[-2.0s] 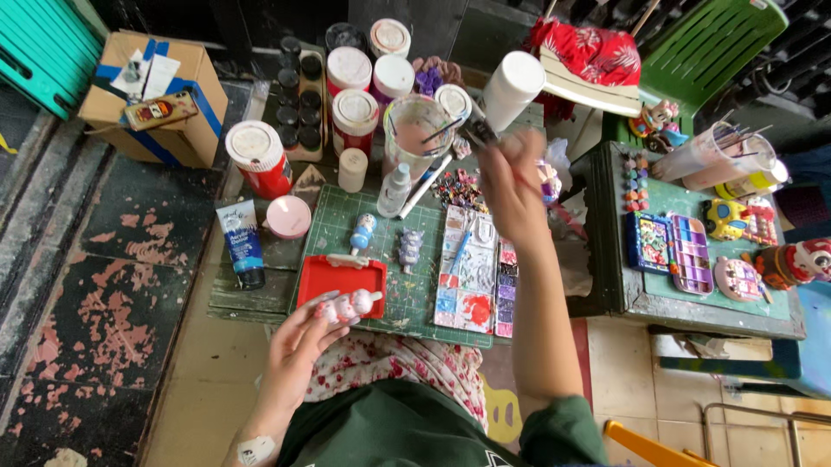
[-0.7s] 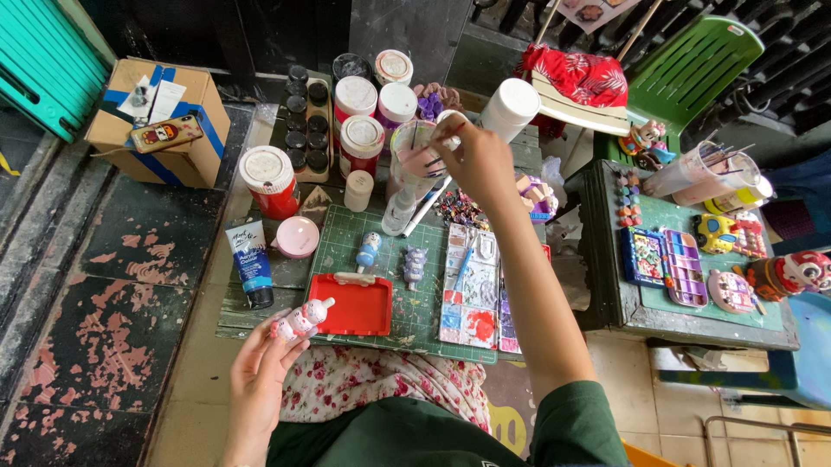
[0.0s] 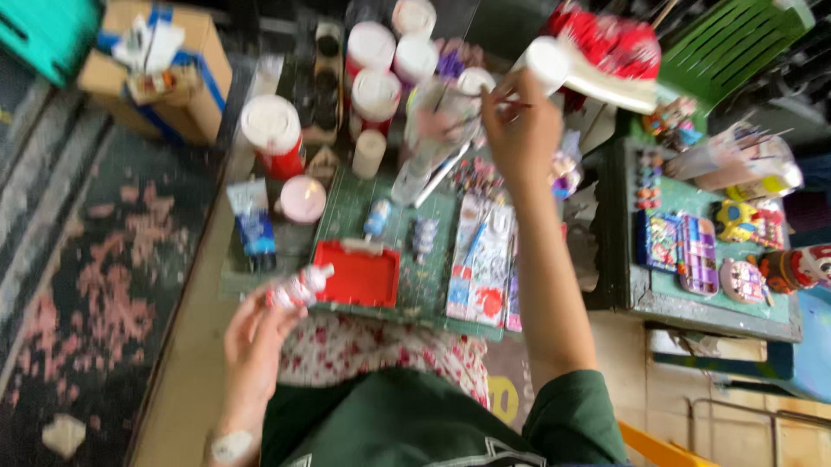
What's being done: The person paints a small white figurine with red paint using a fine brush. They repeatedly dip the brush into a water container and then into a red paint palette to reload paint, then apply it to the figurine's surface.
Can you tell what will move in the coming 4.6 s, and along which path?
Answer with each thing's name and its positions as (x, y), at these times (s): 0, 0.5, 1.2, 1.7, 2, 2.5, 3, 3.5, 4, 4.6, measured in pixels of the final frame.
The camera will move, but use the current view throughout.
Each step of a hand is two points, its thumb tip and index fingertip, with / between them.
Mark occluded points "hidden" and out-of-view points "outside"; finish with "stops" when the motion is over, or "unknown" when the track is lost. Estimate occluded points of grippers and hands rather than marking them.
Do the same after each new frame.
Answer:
white and red figurine: (297, 287) (244, 280) (329, 298) (361, 313) (320, 307) (322, 311) (329, 312) (370, 325) (386, 338) (390, 339)
fine red paintbrush: (500, 106) hidden hidden (543, 334) (532, 311) (502, 329) (500, 330) (537, 363) (485, 406) (484, 406)
left hand: (277, 299)/(283, 277) (219, 302)/(220, 276) (304, 316)/(310, 288) (338, 331)/(339, 299) (294, 318)/(302, 293) (296, 326)/(302, 301) (305, 328)/(311, 301) (346, 341)/(353, 313) (363, 353)/(366, 323) (371, 361)/(370, 329)
right hand: (482, 86)/(502, 92) (345, 351)/(364, 341) (365, 347)/(370, 344) (523, 312)/(512, 304) (519, 301)/(517, 304) (475, 318)/(478, 322) (474, 318)/(479, 319) (497, 349)/(502, 348) (437, 374)/(447, 375) (424, 365)/(443, 366)

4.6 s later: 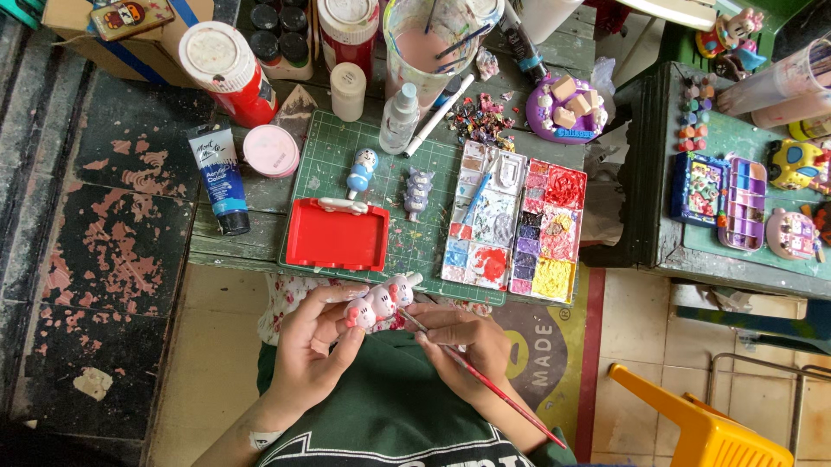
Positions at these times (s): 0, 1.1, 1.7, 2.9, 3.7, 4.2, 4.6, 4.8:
white and red figurine: (380, 304) (382, 303) (381, 302) (379, 276) (377, 281) (399, 265) (409, 260) (409, 259)
fine red paintbrush: (480, 377) (475, 381) (476, 383) (458, 350) (455, 357) stops
left hand: (360, 327)/(358, 293) (362, 329)/(360, 295) (363, 327)/(361, 292) (367, 278)/(372, 256) (365, 283)/(372, 258) (392, 263)/(392, 242) (404, 256)/(399, 239) (404, 255)/(400, 238)
right hand: (416, 331)/(436, 334) (411, 334)/(430, 334) (413, 332)/(430, 334) (397, 301)/(401, 295) (389, 308)/(395, 300) (405, 298)/(413, 291) (415, 293)/(423, 287) (415, 291)/(422, 286)

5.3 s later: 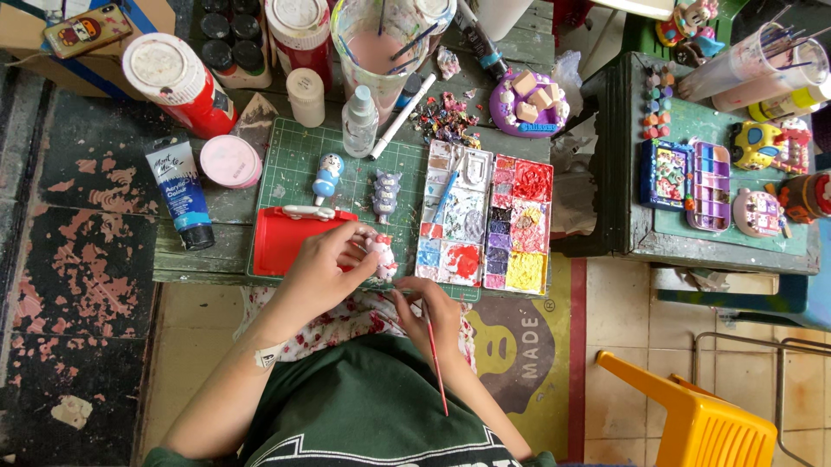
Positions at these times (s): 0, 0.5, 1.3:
white and red figurine: (380, 256) (390, 228) (301, 144)
fine red paintbrush: (435, 354) (479, 352) (501, 347)
left hand: (379, 255)/(374, 236) (399, 229)/(391, 218) (308, 156)/(292, 137)
right hand: (395, 293)/(403, 284) (473, 290)/(463, 288) (486, 280)/(469, 279)

